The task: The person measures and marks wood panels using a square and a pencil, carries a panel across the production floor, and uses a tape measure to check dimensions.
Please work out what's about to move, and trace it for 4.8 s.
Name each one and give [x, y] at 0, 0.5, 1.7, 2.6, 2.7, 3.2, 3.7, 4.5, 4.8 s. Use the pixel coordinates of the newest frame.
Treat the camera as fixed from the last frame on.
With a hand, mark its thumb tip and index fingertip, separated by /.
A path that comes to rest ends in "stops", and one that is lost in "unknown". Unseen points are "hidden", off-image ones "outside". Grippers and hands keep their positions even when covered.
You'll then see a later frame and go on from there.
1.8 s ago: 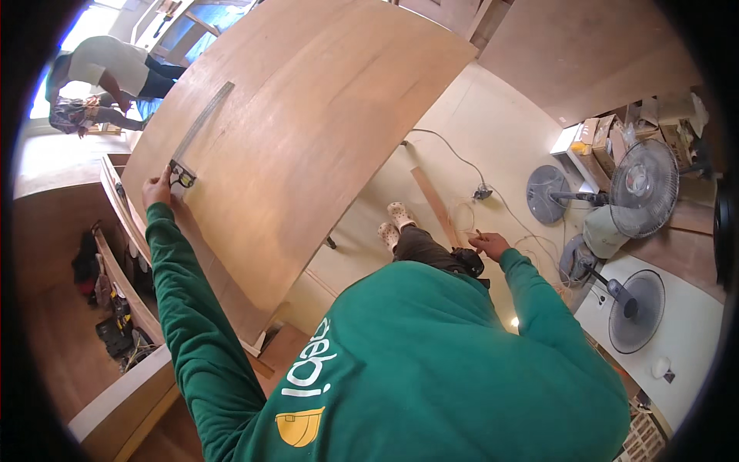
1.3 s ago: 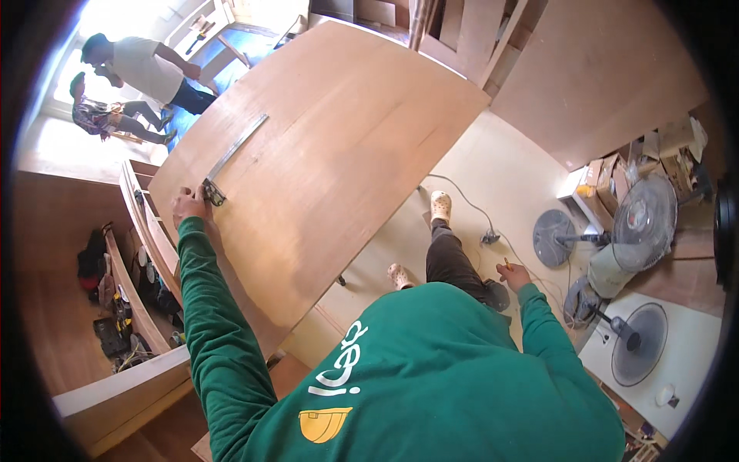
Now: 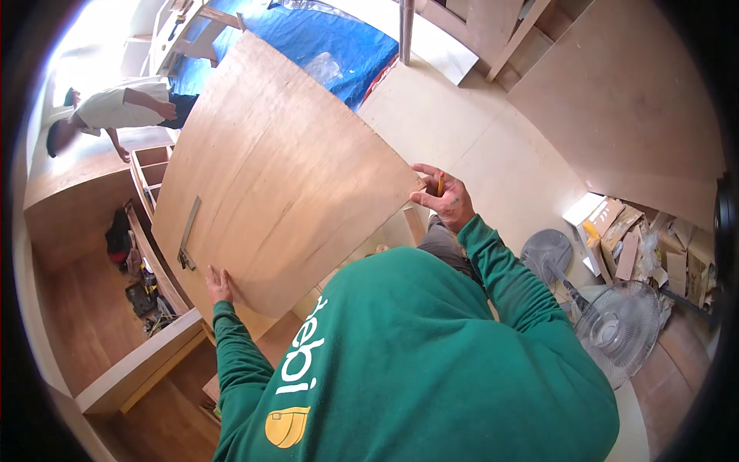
large plywood panel: [277, 185] [267, 179] [245, 204] [231, 266] [226, 272] [222, 277] [234, 256] [255, 205] [258, 197]
yellow pencil: [440, 185] [434, 192] [442, 172] [464, 183] [469, 193] [447, 261] hidden hidden hidden
left hand: [224, 270]/[209, 265] [225, 273]/[209, 267] [235, 263]/[217, 260] [236, 302]/[214, 298] [237, 308]/[215, 303] [243, 323]/[221, 313] [243, 329]/[221, 320] [227, 316]/[222, 317] [233, 315]/[229, 315]
right hand: [413, 196]/[412, 170] [409, 202]/[419, 179] [430, 185]/[427, 158] [460, 158]/[451, 172] [463, 174]/[459, 181] [433, 260]/[439, 260] [419, 290]/[435, 288] [433, 100]/[443, 99] [418, 101]/[427, 100]

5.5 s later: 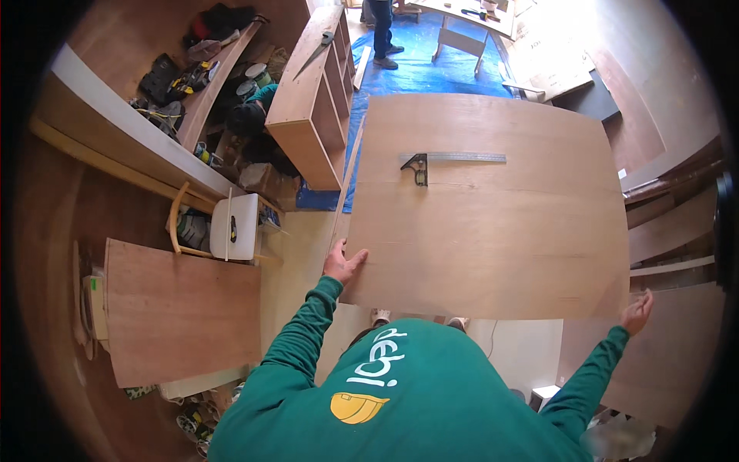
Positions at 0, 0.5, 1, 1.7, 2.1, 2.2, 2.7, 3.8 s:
yellow pencil: hidden hidden hidden [606, 334] [629, 311] [628, 305] hidden [518, 326]
black tape measure with green blade: hidden hidden [482, 323] [429, 318] [415, 310] [410, 309] [309, 275] [318, 289]
thin wood strip: [348, 179] [339, 178] [353, 160] stops
left hand: [365, 252]/[343, 239] [354, 239]/[333, 214] [456, 352]/[490, 304] [430, 343]/[454, 309] [411, 331]/[429, 306] [405, 328]/[425, 307] [323, 289]/[335, 278] [330, 284]/[341, 291]
right hand: [642, 295]/[644, 290] [460, 374]/[464, 370] [490, 321]/[493, 309] [595, 322]/[592, 322] [623, 302]/[622, 307] [621, 296]/[620, 300] [631, 301]/[636, 306] [511, 314]/[519, 308]

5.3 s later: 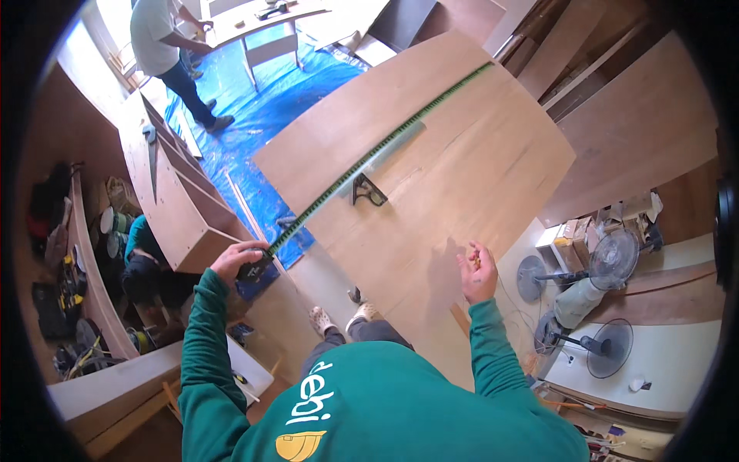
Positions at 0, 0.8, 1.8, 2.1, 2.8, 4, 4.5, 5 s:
yellow pencil: [472, 256] [460, 247] [309, 133] [275, 151] [277, 153] [276, 154] [300, 132] [420, 147]
black tape measure with green blade: [254, 266] [244, 196] [246, 195] [246, 194] [246, 194] [247, 198] [266, 218] [293, 242]
left hand: [259, 256]/[268, 250] [251, 181]/[260, 183] [251, 178]/[265, 181] [251, 176]/[265, 180] [251, 176]/[266, 180] [253, 180]/[268, 183] [272, 198]/[286, 202] [304, 230]/[315, 226]
right hand: [460, 257]/[472, 243] [448, 246]/[458, 236] [295, 134]/[295, 137] [264, 162]/[268, 161] [269, 164]/[271, 164] [268, 164]/[270, 163] [289, 133]/[290, 140] [417, 130]/[404, 136]

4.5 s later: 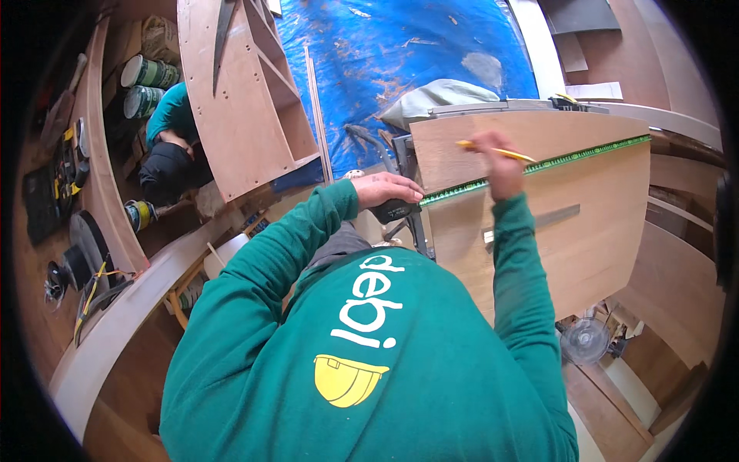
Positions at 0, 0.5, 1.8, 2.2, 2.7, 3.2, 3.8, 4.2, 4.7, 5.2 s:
metal combination square: [539, 221] [539, 221] [539, 221] [539, 221] [539, 221] [535, 218] [525, 186] outside outside hidden
yellow pencil: [499, 151] [568, 241] [507, 344] [528, 330] [495, 344] [511, 320] [508, 305] [507, 281] [511, 271] [500, 267]
black tape measure with green blade: [394, 208] [422, 264] [501, 334] [563, 282] [572, 263] [569, 258] stops
left hand: [418, 198]/[423, 198] [446, 271]/[449, 256] [502, 341]/[524, 310] [557, 291]/[583, 276] [563, 264]/[585, 240] [515, 234]/[522, 204] [510, 187]/[504, 175] outside outside [349, 194]/[335, 189]
right hand: [485, 141]/[480, 145] [579, 228]/[566, 218] [505, 334]/[507, 325] [525, 329]/[522, 321] [498, 336]/[490, 335] [505, 313]/[501, 311] [501, 295]/[496, 294] [500, 277]/[495, 274] [510, 267]/[498, 262] [495, 269]/[487, 266]

